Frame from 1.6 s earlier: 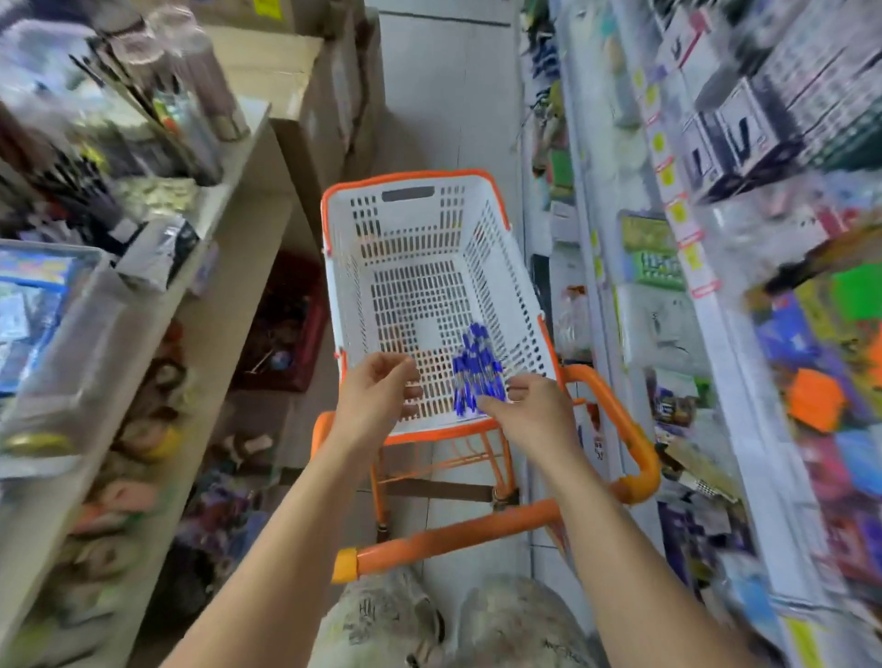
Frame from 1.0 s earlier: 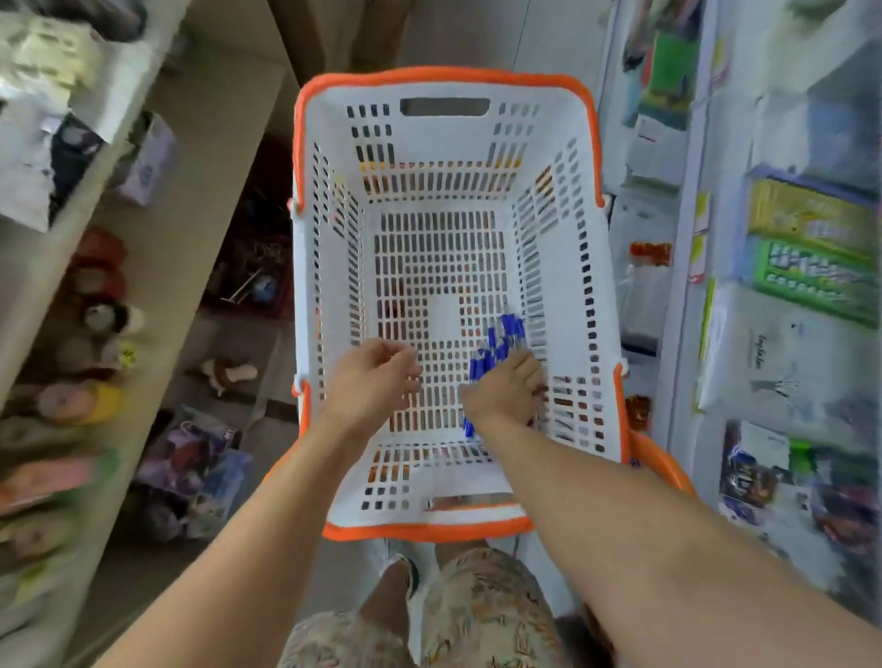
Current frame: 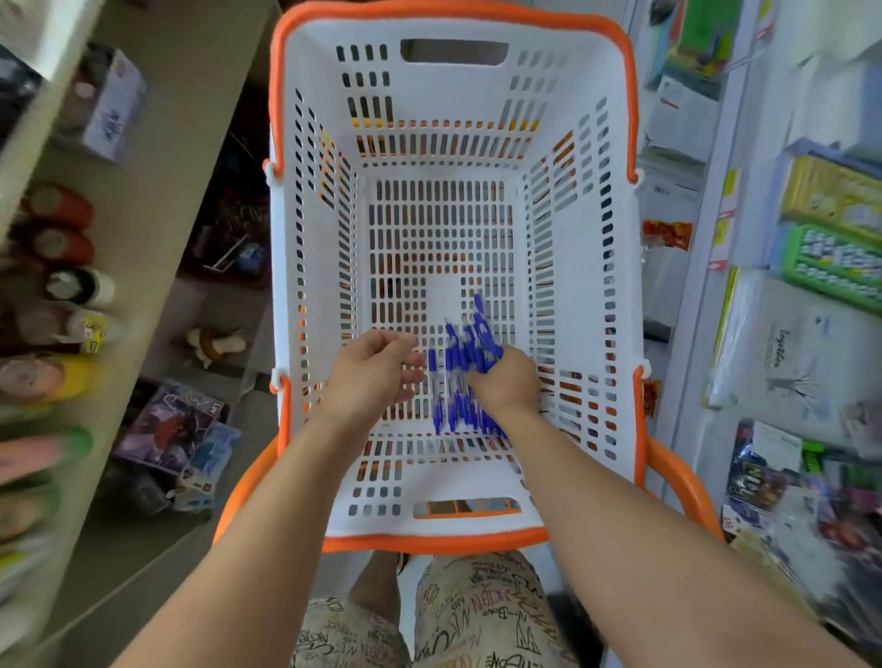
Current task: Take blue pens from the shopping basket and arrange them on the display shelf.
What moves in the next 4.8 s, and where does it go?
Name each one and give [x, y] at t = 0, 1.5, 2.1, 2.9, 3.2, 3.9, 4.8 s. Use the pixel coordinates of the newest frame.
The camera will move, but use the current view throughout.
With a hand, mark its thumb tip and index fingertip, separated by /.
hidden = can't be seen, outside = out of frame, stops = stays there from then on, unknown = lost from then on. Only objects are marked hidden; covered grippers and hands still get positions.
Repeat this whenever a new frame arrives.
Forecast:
large bunch of blue pens: [475, 372] [461, 366] [28, 604] hidden hidden hidden hidden
left hand: [409, 335]/[417, 340] [501, 382]/[481, 340] [182, 648]/[180, 533] unknown
right hand: [466, 371]/[477, 370] [429, 350]/[416, 345] outside unknown

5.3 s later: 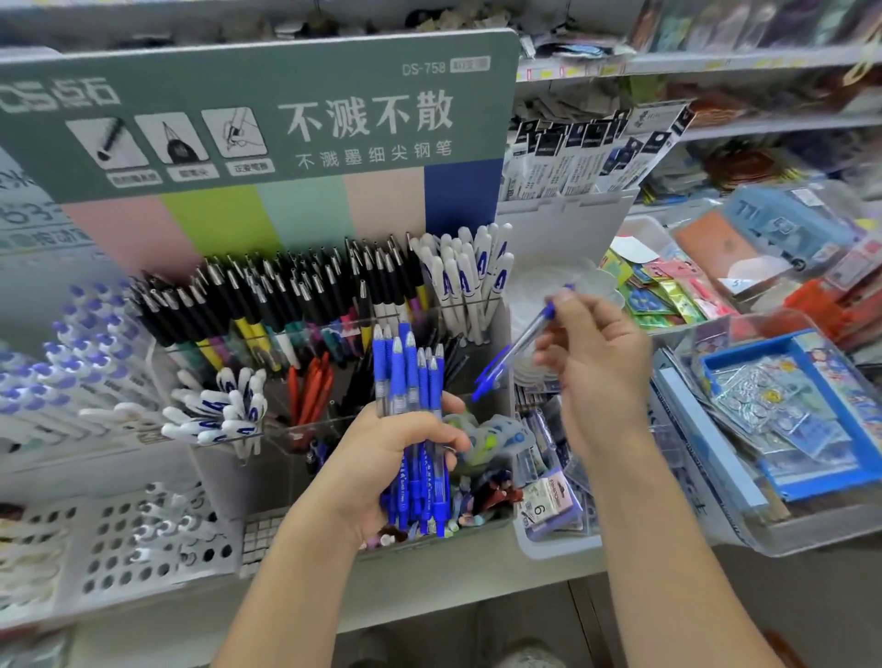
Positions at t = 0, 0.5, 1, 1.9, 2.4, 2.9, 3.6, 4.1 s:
large bunch of blue pens: [412, 430] [394, 418] [412, 422] [396, 406] [377, 405] [395, 403] [383, 401] [371, 406]
blue pen: [520, 344] [493, 360] [486, 383] hidden hidden hidden hidden hidden
left hand: [454, 439]/[464, 413] [437, 418]/[441, 393] [455, 423]/[465, 399] [442, 384]/[426, 376] [416, 389]/[413, 378] [432, 394]/[429, 379] [425, 381]/[414, 381] [412, 373]/[400, 393]
right hand: [556, 298]/[546, 307] [499, 343]/[501, 333] [505, 312]/[498, 315] [548, 276]/[545, 295] [494, 358]/[490, 352] [498, 325]/[494, 344] [522, 297]/[516, 310] [504, 348]/[504, 338]

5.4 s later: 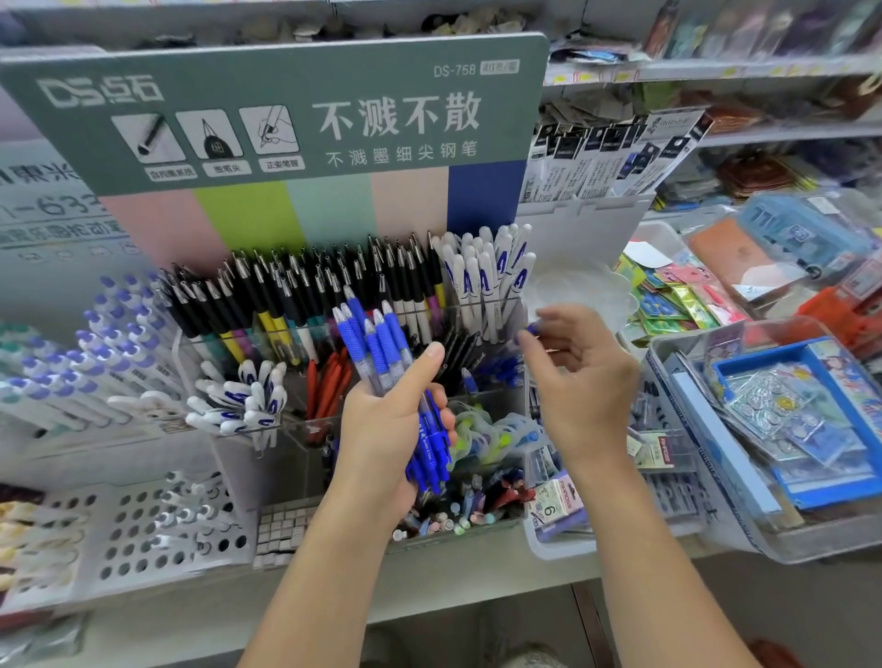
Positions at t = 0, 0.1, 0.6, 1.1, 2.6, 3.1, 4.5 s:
large bunch of blue pens: [394, 397] [393, 392] [444, 397] [424, 403] [445, 394] [451, 397] [447, 391]
blue pen: [515, 350] [506, 368] hidden hidden hidden hidden hidden
blue pen: hidden hidden [467, 381] [552, 331] hidden hidden hidden
left hand: [440, 348]/[422, 372] [433, 345]/[418, 372] [494, 363]/[486, 381] [465, 356]/[465, 384] [494, 384]/[487, 379] [499, 378]/[487, 390] [484, 364]/[489, 370]
right hand: [525, 335]/[534, 314] [509, 350]/[511, 338] [470, 336]/[472, 351] [592, 290]/[590, 295] [465, 374]/[474, 370] [479, 372]/[473, 384] [482, 349]/[482, 357]

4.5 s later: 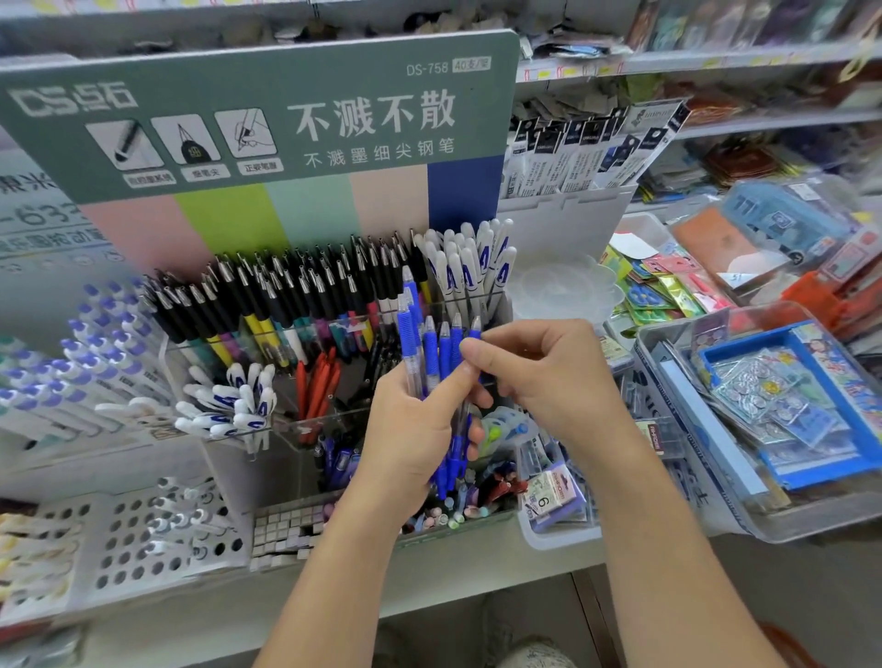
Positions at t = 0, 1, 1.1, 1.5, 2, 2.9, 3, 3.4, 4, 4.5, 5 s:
large bunch of blue pens: [434, 386] [411, 385] [418, 382] [376, 369] [399, 386] [377, 385] [383, 385] [390, 379] [391, 376] [377, 363] [389, 358]
blue pen: hidden [439, 378] [453, 375] [526, 329] [488, 361] hidden hidden hidden hidden hidden hidden
blue pen: hidden hidden hidden hidden hidden [521, 315] [498, 338] [485, 341] [476, 349] hidden hidden
blue pen: hidden hidden hidden hidden hidden hidden hidden [422, 392] [428, 394] [476, 355] [488, 325]
left hand: [469, 358]/[475, 364] [443, 352]/[446, 354] [457, 351]/[463, 354] [411, 335]/[422, 345] [423, 348]/[422, 357] [404, 344]/[413, 362] [402, 339]/[423, 366] [418, 343]/[418, 373] [428, 346]/[434, 372] [408, 344]/[435, 367] [407, 344]/[417, 359]
right hand: [466, 344]/[468, 351] [483, 330]/[496, 323] [465, 337]/[470, 336] [578, 279]/[568, 289] [498, 333]/[498, 353] [566, 266]/[565, 265] [524, 300]/[527, 287] [496, 310]/[493, 304] [485, 344]/[482, 332] [517, 295]/[504, 304] [523, 286]/[513, 269]

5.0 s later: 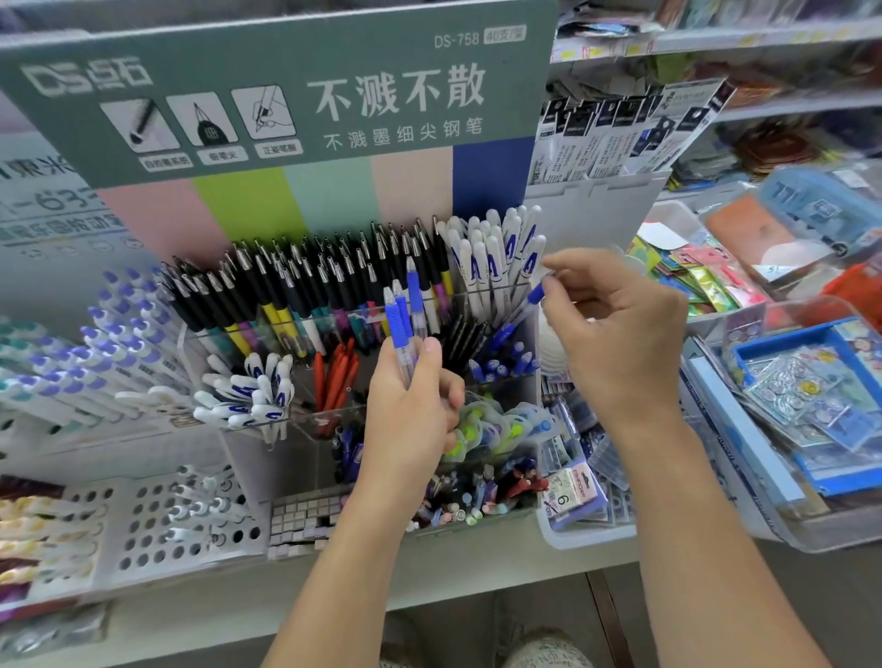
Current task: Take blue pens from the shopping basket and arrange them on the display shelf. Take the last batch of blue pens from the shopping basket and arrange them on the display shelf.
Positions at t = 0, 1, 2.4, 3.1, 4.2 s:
left hand: [428, 337]/[438, 353] [415, 320]/[446, 340] [497, 353]/[517, 344] [398, 348]/[436, 360] outside
right hand: [552, 277]/[542, 259] [529, 308]/[524, 266] [499, 307]/[498, 306] [513, 340]/[514, 321] outside

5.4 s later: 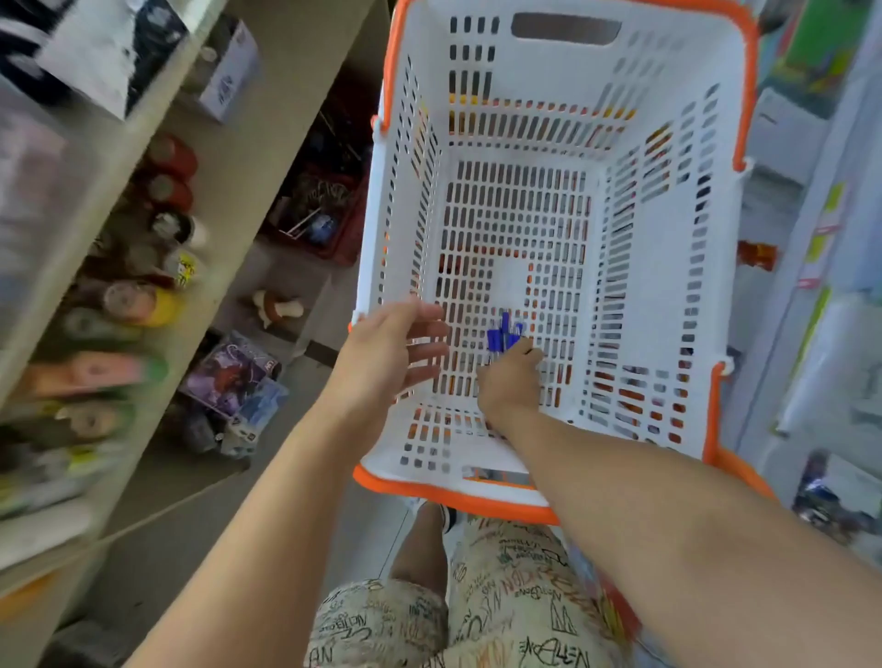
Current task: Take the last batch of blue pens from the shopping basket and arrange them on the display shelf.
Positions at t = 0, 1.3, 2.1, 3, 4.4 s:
small bunch of blue pens: [503, 344] hidden outside outside outside

